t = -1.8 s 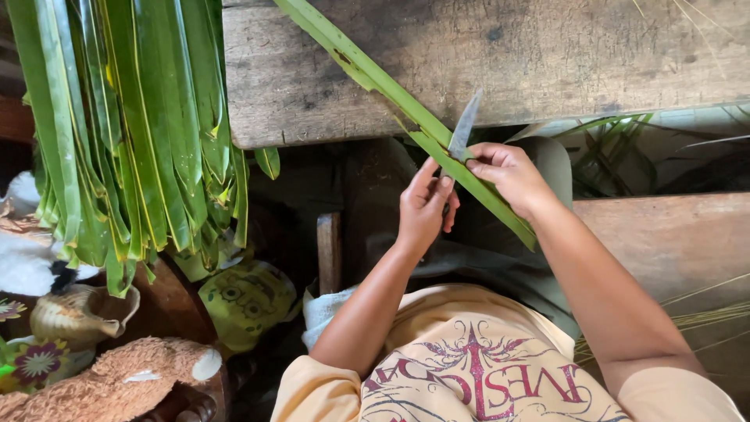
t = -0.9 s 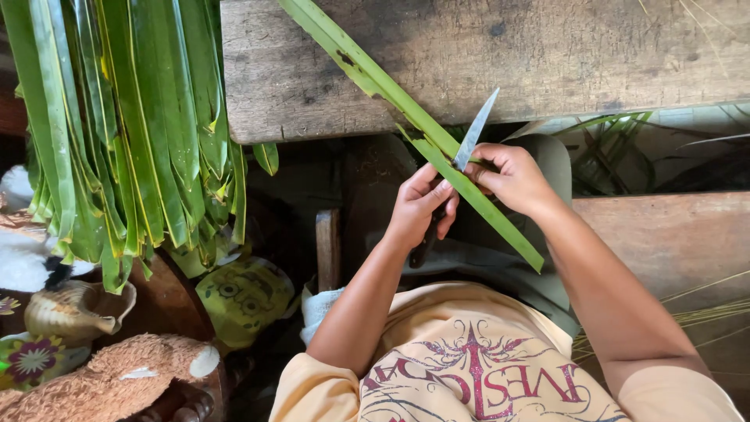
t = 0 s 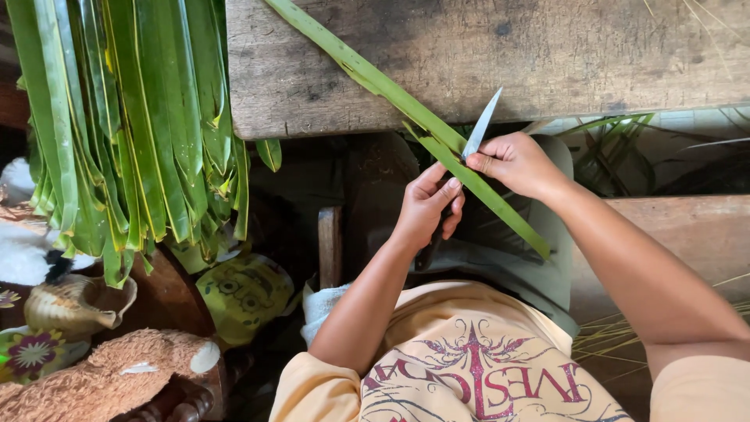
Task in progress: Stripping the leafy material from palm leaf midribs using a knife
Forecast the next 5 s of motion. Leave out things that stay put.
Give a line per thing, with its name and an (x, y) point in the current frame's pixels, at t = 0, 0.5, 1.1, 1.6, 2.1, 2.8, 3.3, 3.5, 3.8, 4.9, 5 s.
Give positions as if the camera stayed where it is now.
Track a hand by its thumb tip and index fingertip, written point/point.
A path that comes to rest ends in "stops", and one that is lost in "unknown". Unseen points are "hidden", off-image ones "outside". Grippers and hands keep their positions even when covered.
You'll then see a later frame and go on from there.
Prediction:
black-handled knife: (459, 175) (443, 171) (442, 164) (433, 176) (420, 177) (408, 154) (454, 173) (461, 177) (466, 181) (446, 161) (445, 162)
palm leaf with thin midrib: (416, 114) (422, 120) (413, 116) (395, 98) (390, 79) (391, 66) (403, 74) (409, 78) (421, 79) (407, 93) (411, 95)
left hand: (457, 181)/(459, 153) (439, 171)/(437, 144) (438, 176)/(433, 147) (440, 182)/(439, 155) (438, 163)/(409, 143) (430, 155)/(400, 133) (457, 170)/(446, 137) (464, 174)/(454, 138) (468, 178)/(459, 142) (444, 166)/(436, 137) (443, 167)/(436, 136)
right hand: (466, 158)/(480, 174) (475, 165)/(472, 163) (449, 166)/(441, 153) (421, 129)/(431, 119) (436, 123)/(438, 118) (450, 139)/(447, 132) (472, 146)/(467, 134) (475, 154)/(471, 142) (476, 158)/(475, 150) (465, 162)/(455, 145) (467, 164)/(456, 150)

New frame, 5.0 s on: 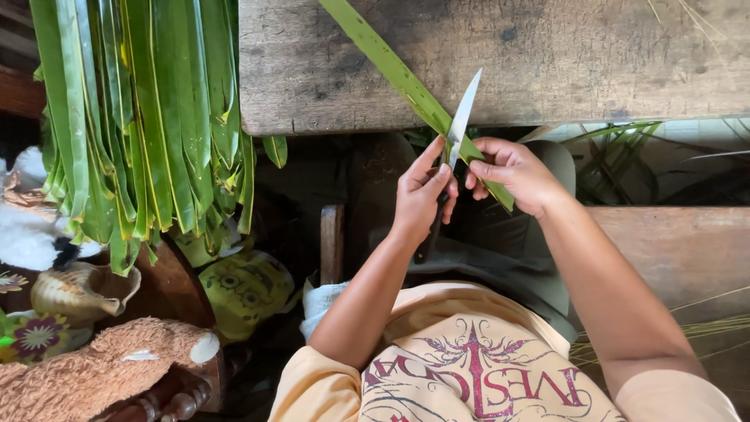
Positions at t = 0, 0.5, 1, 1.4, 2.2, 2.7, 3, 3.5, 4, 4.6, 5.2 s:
black-handled knife: (449, 163) (423, 145) (444, 156) (422, 143) (419, 146) (424, 152) (438, 156) (418, 148) (418, 151) (393, 142) (424, 156)
palm leaf with thin midrib: (417, 96) (403, 105) (426, 118) (409, 116) (404, 126) (408, 140) (422, 145) (418, 149) (429, 157) (425, 154) (438, 164)
left hand: (447, 167)/(441, 137) (422, 150)/(415, 124) (444, 166)/(436, 141) (421, 151)/(414, 128) (417, 155)/(414, 134) (423, 164)/(425, 149) (438, 168)/(447, 160) (419, 163)/(419, 146) (418, 164)/(421, 150) (393, 153)/(396, 140) (421, 163)/(429, 154)
right hand: (470, 166)/(460, 151) (467, 188)/(455, 176) (457, 160)/(457, 155) (464, 173)/(459, 171) (465, 177)/(458, 174) (440, 173)/(460, 205) (440, 158)/(436, 158) (456, 168)/(452, 167) (452, 158)/(442, 156) (458, 178)/(457, 168) (442, 171)/(441, 164)

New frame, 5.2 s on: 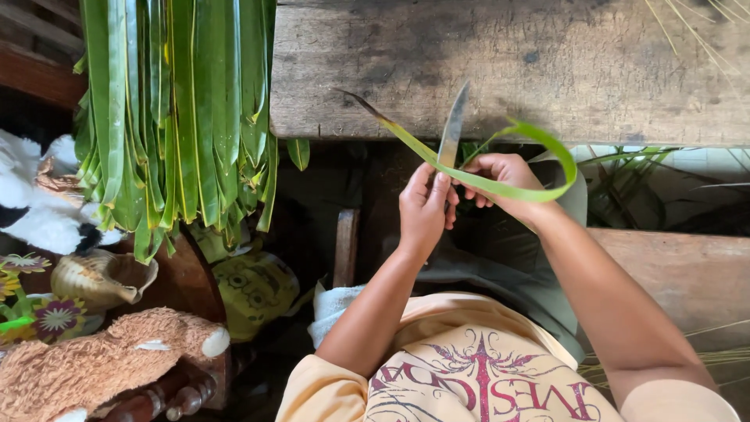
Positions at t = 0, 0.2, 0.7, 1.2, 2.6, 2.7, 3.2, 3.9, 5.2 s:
black-handled knife: (445, 166) (423, 157) (440, 173) (440, 177) (435, 158) (442, 171) (437, 163) (437, 170) (465, 196)
palm leaf with thin midrib: (457, 176) (459, 173) (473, 173) (477, 168) (471, 159) (477, 145) (467, 168) (427, 147) (445, 146)
left hand: (442, 174)/(450, 166) (423, 167)/(427, 154) (438, 180)/(438, 157) (439, 186)/(434, 158) (436, 173)/(398, 138) (446, 183)/(401, 150) (441, 170)/(429, 131) (441, 178)/(435, 148) (468, 194)/(465, 160)
right hand: (460, 182)/(459, 176) (472, 185)/(471, 185) (449, 176)/(451, 161) (449, 176)/(455, 166) (481, 167)/(478, 166) (482, 154)/(479, 155) (477, 183)/(470, 186) (474, 185)/(469, 190) (483, 170)/(489, 176)

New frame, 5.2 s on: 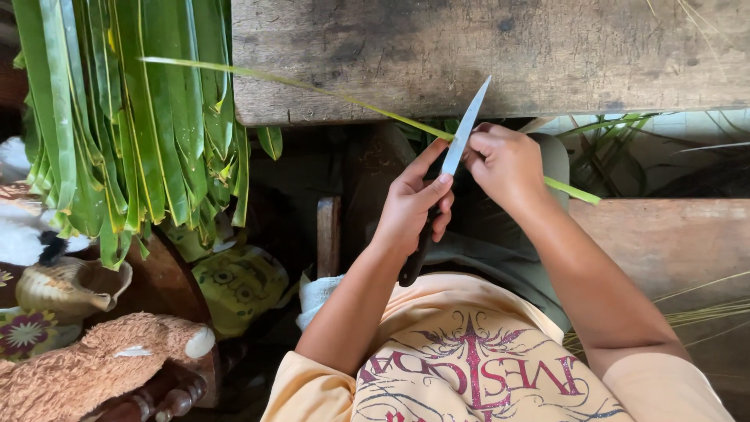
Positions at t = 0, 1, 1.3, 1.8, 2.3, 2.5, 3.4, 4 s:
black-handled knife: (445, 178) (436, 158) (420, 139) (423, 137) (406, 133) (420, 139) (434, 146) (428, 149)
palm leaf with thin midrib: (422, 127) (429, 129) (432, 136) (423, 128) (416, 130) (425, 134) (435, 142) (440, 152)
left hand: (448, 176)/(443, 140) (439, 165)/(429, 133) (423, 154)/(413, 127) (427, 156)/(413, 125) (410, 148)/(395, 119) (424, 156)/(410, 126) (438, 161)/(424, 133) (433, 162)/(417, 135)
right hand: (463, 150)/(469, 155) (458, 153)/(453, 154) (457, 157)/(452, 155) (451, 147)/(439, 138) (454, 162)/(449, 155) (450, 154)/(440, 143) (449, 145)/(439, 135) (446, 153)/(436, 139)

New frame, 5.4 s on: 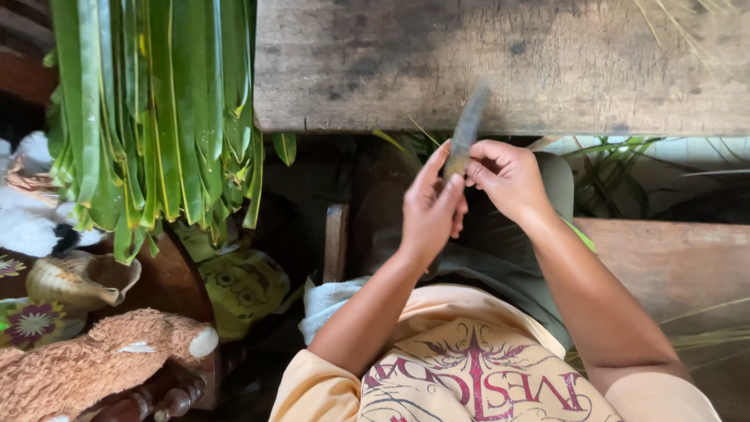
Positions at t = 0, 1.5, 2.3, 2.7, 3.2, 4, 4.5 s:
black-handled knife: (455, 164) (433, 167) (446, 177) (468, 197) (458, 189) (431, 151) (427, 149)
palm leaf with thin midrib: (465, 168) (450, 157) (420, 134) (420, 129) (437, 143) stops
left hand: (458, 178)/(446, 142) (437, 171)/(429, 139) (446, 177)/(444, 149) (472, 197)/(468, 161) (462, 186)/(458, 160) (434, 163)/(426, 139) (429, 158)/(421, 133)
right hand: (464, 162)/(457, 157) (475, 187)/(475, 191) (472, 185)/(471, 188) (478, 172)/(479, 176) (472, 173)/(480, 181) (459, 180)/(454, 164) (470, 181)/(457, 171)

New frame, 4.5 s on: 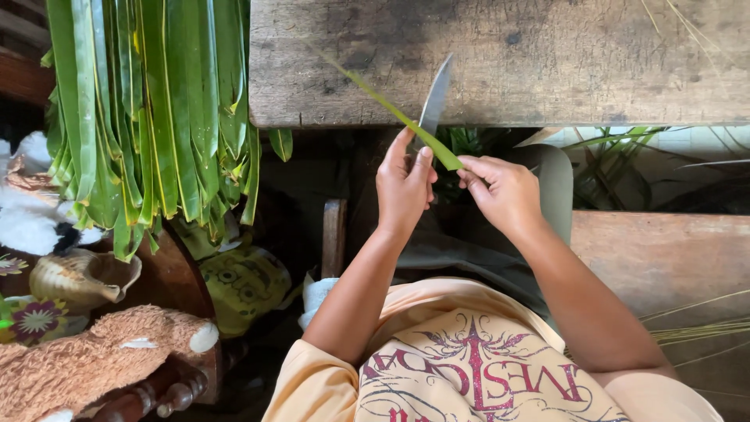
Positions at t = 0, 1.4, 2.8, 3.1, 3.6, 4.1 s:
black-handled knife: (422, 142) (393, 130) (415, 136) (373, 124) (454, 159) (455, 179)
palm leaf with thin midrib: (429, 141) (395, 135) (398, 132) (392, 128) (427, 128) (409, 121)
left hand: (424, 151)/(416, 126) (397, 146)/(398, 136) (411, 146)/(413, 129) (379, 137)/(371, 118) (452, 164)/(454, 139) (458, 176)/(453, 142)
right hand: (466, 174)/(454, 164) (502, 150)/(476, 145) (464, 175)/(460, 174) (479, 175)/(472, 172) (465, 163)/(461, 162) (471, 168)/(470, 162)

